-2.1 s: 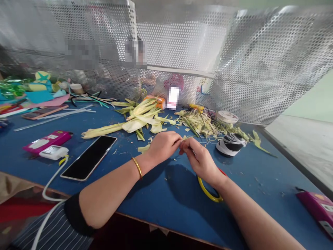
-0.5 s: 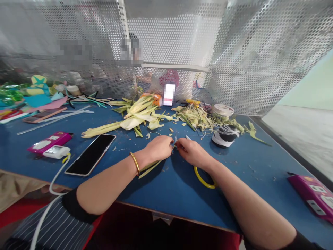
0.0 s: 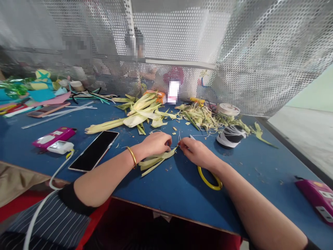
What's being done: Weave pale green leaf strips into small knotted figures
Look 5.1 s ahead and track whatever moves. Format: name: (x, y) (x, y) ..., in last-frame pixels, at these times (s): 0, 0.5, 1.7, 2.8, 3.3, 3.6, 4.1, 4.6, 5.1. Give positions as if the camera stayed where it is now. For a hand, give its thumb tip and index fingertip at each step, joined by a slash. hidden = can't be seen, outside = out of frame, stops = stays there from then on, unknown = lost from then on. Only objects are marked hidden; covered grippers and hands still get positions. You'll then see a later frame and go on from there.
pale green leaf strip bundle: (158, 160) (159, 159) (159, 165) (159, 169) stops
left hand: (169, 147)/(169, 146) (170, 142)/(172, 144) (176, 140)/(174, 144) (180, 149)/(179, 150) (180, 144)/(176, 144) stops
right hand: (185, 148)/(182, 150) (185, 148)/(183, 151) (184, 151)/(182, 154) (179, 142)/(179, 143) (181, 147)/(179, 146) (182, 146)/(181, 149) (182, 145)/(180, 148) (182, 146)/(182, 150) (183, 146)/(181, 147)

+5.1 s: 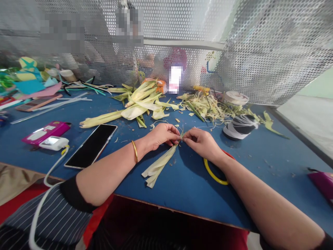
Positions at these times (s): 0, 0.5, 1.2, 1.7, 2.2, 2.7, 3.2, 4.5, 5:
pale green leaf strip bundle: (161, 163) (162, 160) (163, 158) stops

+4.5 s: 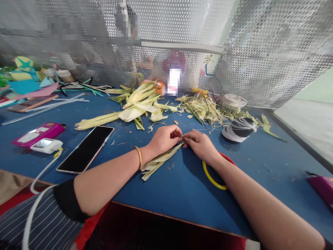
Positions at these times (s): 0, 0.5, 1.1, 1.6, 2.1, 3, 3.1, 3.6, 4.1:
right hand: (185, 140)/(179, 141) (184, 142)/(179, 142) (186, 141)/(185, 144) (185, 141)/(180, 143) (185, 141)/(182, 144) (186, 141)/(181, 140) (186, 141)/(180, 140) (184, 140)/(182, 143) (185, 140)/(183, 142)

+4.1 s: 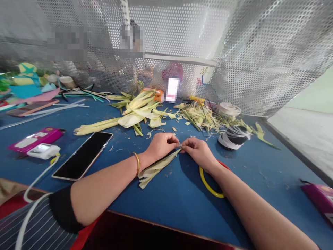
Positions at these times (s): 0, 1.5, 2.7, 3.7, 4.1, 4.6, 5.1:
right hand: (183, 147)/(181, 149) (179, 148)/(179, 152) (180, 144)/(180, 145) (183, 145)/(178, 139) (182, 146)/(179, 141) (182, 147)/(178, 141) (181, 149)/(178, 147)

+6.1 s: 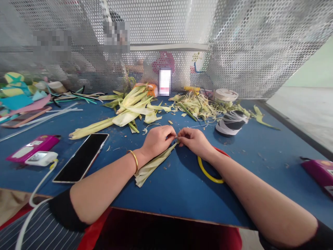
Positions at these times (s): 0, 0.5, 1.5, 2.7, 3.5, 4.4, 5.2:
pale green leaf strip bundle: (155, 163) (154, 162) (153, 165) (151, 160) (152, 154) stops
scissors with red and yellow handles: (208, 161) (208, 161) (208, 161) (208, 161) (205, 152) (181, 180) (169, 177)
thin white string: (177, 136) (175, 134) (172, 133) (171, 134) (167, 130) (166, 125) (165, 122)
left hand: (172, 135)/(174, 138) (170, 132)/(169, 134) (166, 133)/(167, 134) (176, 129)/(171, 135) (169, 125)/(164, 128) (164, 124)/(164, 127) (163, 125)/(164, 129)
right hand: (178, 139)/(178, 140) (180, 141)/(180, 141) (176, 140)/(178, 143) (173, 137)/(172, 141) (215, 164)/(209, 148) (206, 153)/(169, 164) (187, 147)/(160, 154)

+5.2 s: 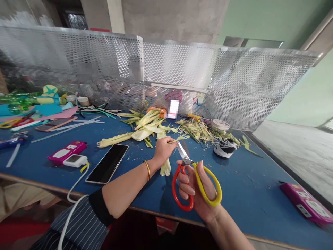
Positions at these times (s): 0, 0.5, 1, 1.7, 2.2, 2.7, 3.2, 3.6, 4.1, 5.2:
pale green leaf strip bundle: (165, 163) (166, 163) (169, 165) (170, 169) (179, 165) (186, 162) (176, 140) (183, 149) (181, 147) (187, 150)
scissors with red and yellow handles: (192, 174) (192, 174) (206, 167) (209, 174) stops
thin white string: (178, 141) (177, 140) (179, 149) (192, 141) hidden hidden hidden hidden hidden hidden
left hand: (177, 143)/(177, 146) (177, 143)/(176, 147) (182, 143)/(177, 145) (180, 142)/(181, 147) (179, 141)/(183, 142) (180, 140)/(183, 141) (183, 149)/(185, 150) (191, 154)/(190, 160) (187, 150)/(186, 152) (189, 148)/(188, 155)
right hand: (199, 159)/(179, 163) (195, 161)/(179, 164) (209, 169)/(208, 163) (193, 140)/(192, 142) (179, 153)/(178, 155) (181, 149)/(184, 157) (195, 140)/(188, 144) (186, 148)/(186, 149) (188, 146)/(190, 152) (188, 144)/(188, 149)

